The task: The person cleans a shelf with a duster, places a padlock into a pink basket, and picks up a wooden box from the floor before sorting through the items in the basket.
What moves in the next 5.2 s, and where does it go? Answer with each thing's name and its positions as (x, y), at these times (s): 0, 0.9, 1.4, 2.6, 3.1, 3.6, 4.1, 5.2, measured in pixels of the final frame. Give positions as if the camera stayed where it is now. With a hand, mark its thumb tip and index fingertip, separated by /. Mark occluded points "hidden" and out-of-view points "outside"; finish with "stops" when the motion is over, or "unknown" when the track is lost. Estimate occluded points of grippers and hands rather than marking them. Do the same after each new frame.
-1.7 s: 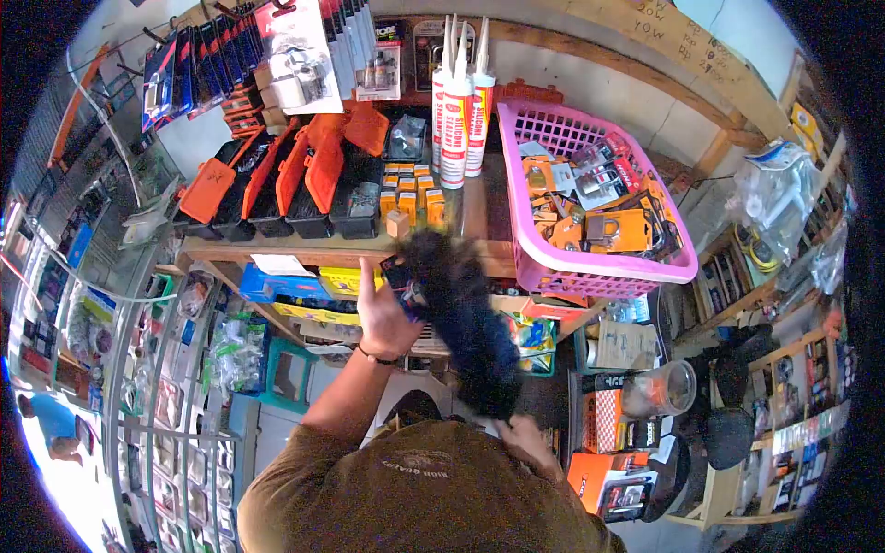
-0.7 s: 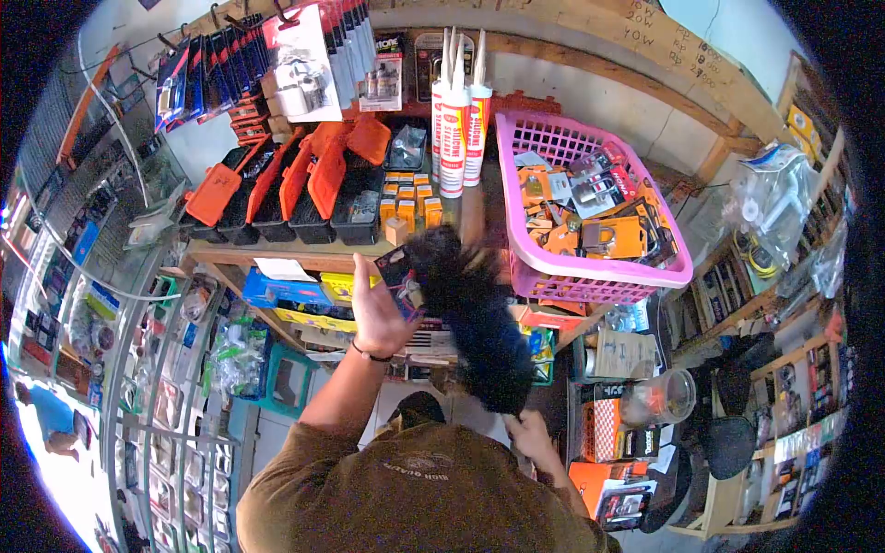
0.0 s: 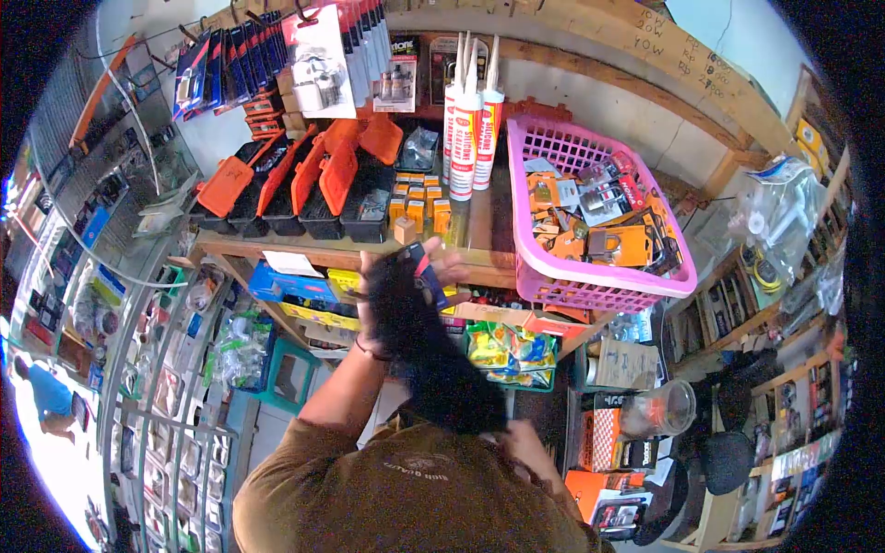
black feather duster with pink handle: (431, 359) (467, 335) (476, 341) (452, 354) (420, 352) (417, 342) (444, 302) (458, 290)
blue carded padlock pack: (423, 278) (402, 288) (398, 299) hidden (398, 278) (395, 241) hidden (355, 232)
left hand: (362, 252)/(438, 239) (360, 251)/(437, 241) (360, 262)/(433, 254) (357, 268)/(441, 261) (335, 249)/(415, 242) (345, 210)/(415, 206) (347, 185)/(409, 178) (312, 199)/(384, 181)
right hand: (492, 431)/(498, 432) (499, 430)/(505, 430) (497, 441)/(505, 441) (499, 438)/(506, 440) (483, 435)/(494, 443) (482, 423)/(493, 437) (482, 399)/(494, 414) (505, 390)/(509, 396)

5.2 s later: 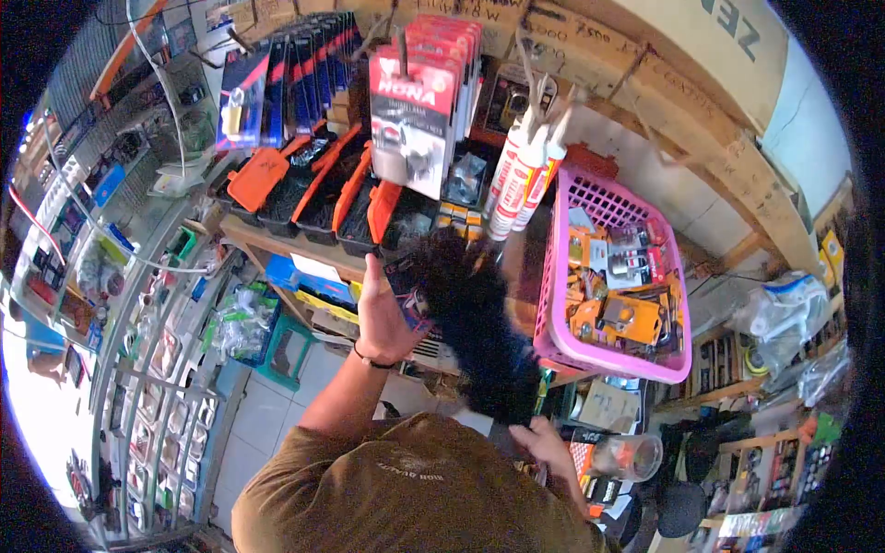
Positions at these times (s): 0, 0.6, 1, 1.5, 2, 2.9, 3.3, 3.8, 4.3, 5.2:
black feather duster with pink handle: (481, 335) (488, 363) (425, 395) (492, 329) (438, 372) (458, 370) (461, 364) (489, 340) (445, 354) (449, 377)
blue carded padlock pack: (408, 293) (418, 327) (427, 314) (424, 286) (436, 283) hidden hidden hidden (463, 268) (452, 292)
left hand: (369, 252)/(443, 244) (382, 293)/(445, 284) (379, 284)/(451, 279) (382, 245)/(453, 234) (376, 248)/(459, 242) (363, 303)/(439, 295) (372, 287)/(449, 277) (395, 237)/(483, 232) (417, 220)/(497, 231) (448, 298)/(455, 281)
right hand: (505, 433)/(506, 436) (496, 460)/(502, 467) (495, 451)/(500, 457) (513, 430)/(521, 435) (510, 446)/(517, 452) (492, 456)/(503, 467) (494, 450)/(504, 460) (513, 441)/(517, 455) (495, 448)/(510, 457) (497, 456)/(507, 471)

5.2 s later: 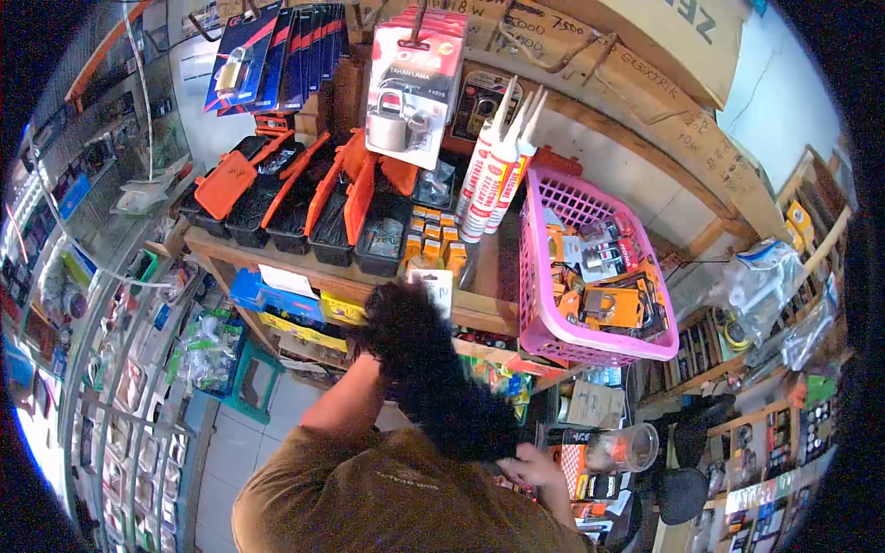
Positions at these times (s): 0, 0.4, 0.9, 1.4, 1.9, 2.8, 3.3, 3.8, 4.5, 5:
black feather duster with pink handle: (436, 384) (486, 337) (495, 335) (459, 343) (437, 371) (473, 353) (441, 373) (419, 395) (412, 327) (430, 329)
blue carded padlock pack: (433, 293) (419, 286) (442, 264) (451, 227) (449, 293) (415, 309) (434, 286) (418, 308) (328, 298) (337, 298)
left hand: (429, 298)/(434, 282) (377, 256)/(447, 247) (403, 225)/(467, 211) (384, 217)/(459, 189) (383, 269)/(444, 245) (377, 269)/(438, 250) (380, 281)/(447, 264) (353, 285)/(415, 253) (289, 269)/(342, 242) (285, 274)/(349, 246)
right hand: (499, 461)/(512, 475) (494, 448)/(496, 457) (505, 445)/(516, 455) (505, 439)/(513, 454) (481, 459)/(491, 465) (491, 457)/(504, 475) (494, 461)/(507, 470) (497, 461)/(495, 464) (449, 437)/(462, 453) (454, 439)/(471, 455)

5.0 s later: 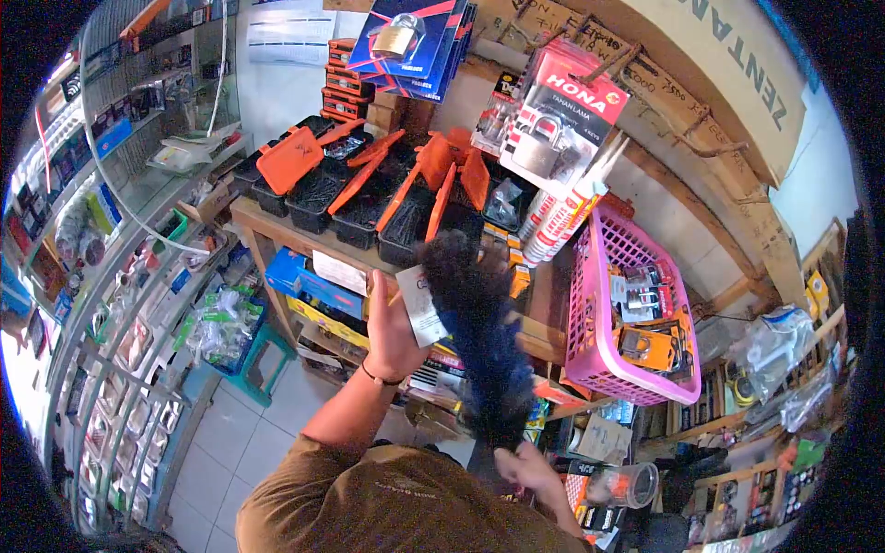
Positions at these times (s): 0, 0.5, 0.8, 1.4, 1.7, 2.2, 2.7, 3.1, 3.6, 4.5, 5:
black feather duster with pink handle: (484, 346) (487, 342) (483, 340) (432, 367) (426, 369) (412, 383) (412, 394) (465, 346) (454, 350) (513, 235) (517, 234)
blue carded padlock pack: (422, 304) (427, 298) (423, 298) (431, 287) (421, 289) (419, 302) (422, 302) (396, 310) (384, 305) (336, 287) (404, 9)
left hand: (369, 269)/(441, 253) (387, 257)/(450, 245) (374, 259)/(438, 245) (367, 263)/(435, 248) (357, 270)/(435, 254) (357, 277)/(433, 260) (377, 277)/(444, 265) (347, 278)/(421, 261) (354, 273)/(421, 258) (364, 300)/(319, 253) outside
right hand: (491, 456)/(502, 473) (494, 445)/(510, 466) (495, 442)/(501, 464) (488, 457)/(498, 470) (480, 464)/(495, 478) (477, 468)/(488, 478) (478, 473)/(493, 482) (484, 458)/(492, 474) (487, 458)/(494, 474) (494, 282)/(516, 268) (496, 104)/(485, 1)

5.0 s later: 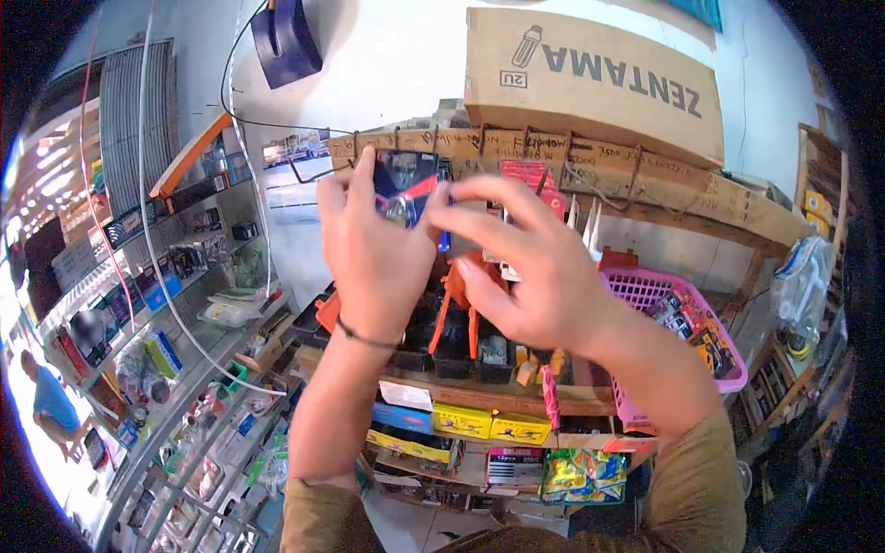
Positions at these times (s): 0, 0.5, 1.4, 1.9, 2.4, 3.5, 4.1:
black feather duster with pink handle: (543, 353) (543, 353) (543, 353) (543, 353) (543, 353) (543, 353) (615, 347)
blue carded padlock pack: hidden hidden (642, 358) (642, 358) (642, 357) (487, 505) (474, 507)
left hand: (427, 199)/(368, 153) (414, 192)/(393, 172) (665, 373)/(664, 362) (666, 364)/(670, 356) (660, 356)/(661, 351) (480, 479)/(519, 482) (458, 483)/(498, 485)
right hand: (475, 266)/(454, 220) (440, 229)/(433, 203) (711, 376)/(713, 364) (708, 365)/(708, 367) (703, 382)/(702, 381) (585, 460)/(575, 456) (554, 417)/(549, 416)

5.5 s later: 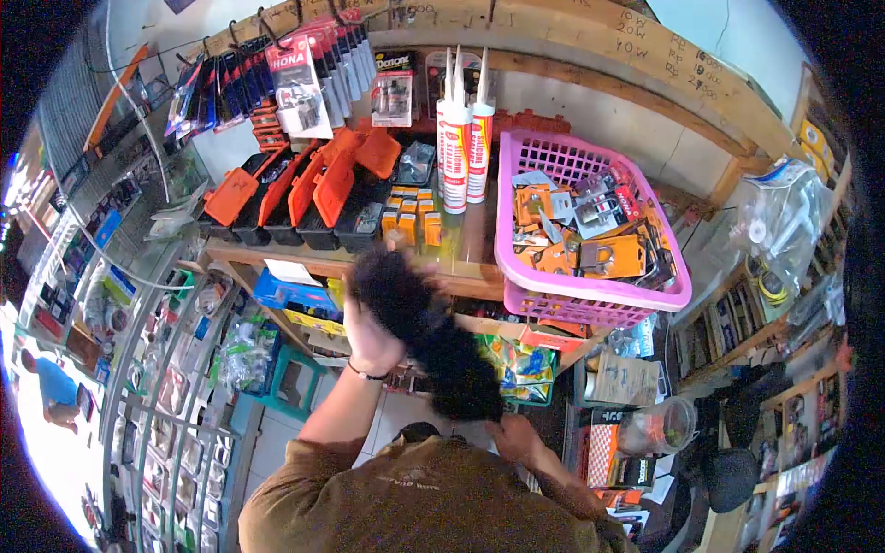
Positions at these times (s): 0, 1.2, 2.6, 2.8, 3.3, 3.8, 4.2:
black feather duster with pink handle: (431, 339) (425, 356) (385, 351) (370, 360) (388, 339) (400, 337) (362, 362)
blue carded padlock pack: hidden (422, 273) (343, 267) (329, 275) (315, 282) (302, 289) (305, 282)
left hand: (348, 274)/(404, 246) (385, 265)/(427, 244) (297, 254)/(357, 237) (292, 261)/(345, 245) (278, 262)/(330, 244) (275, 268)/(325, 250) (269, 272)/(317, 252)
right hand: (487, 420)/(500, 426) (489, 429)/(503, 436) (439, 423)/(455, 437) (426, 426)/(443, 441) (420, 428)/(436, 445) (419, 429)/(436, 451) (411, 433)/(429, 450)

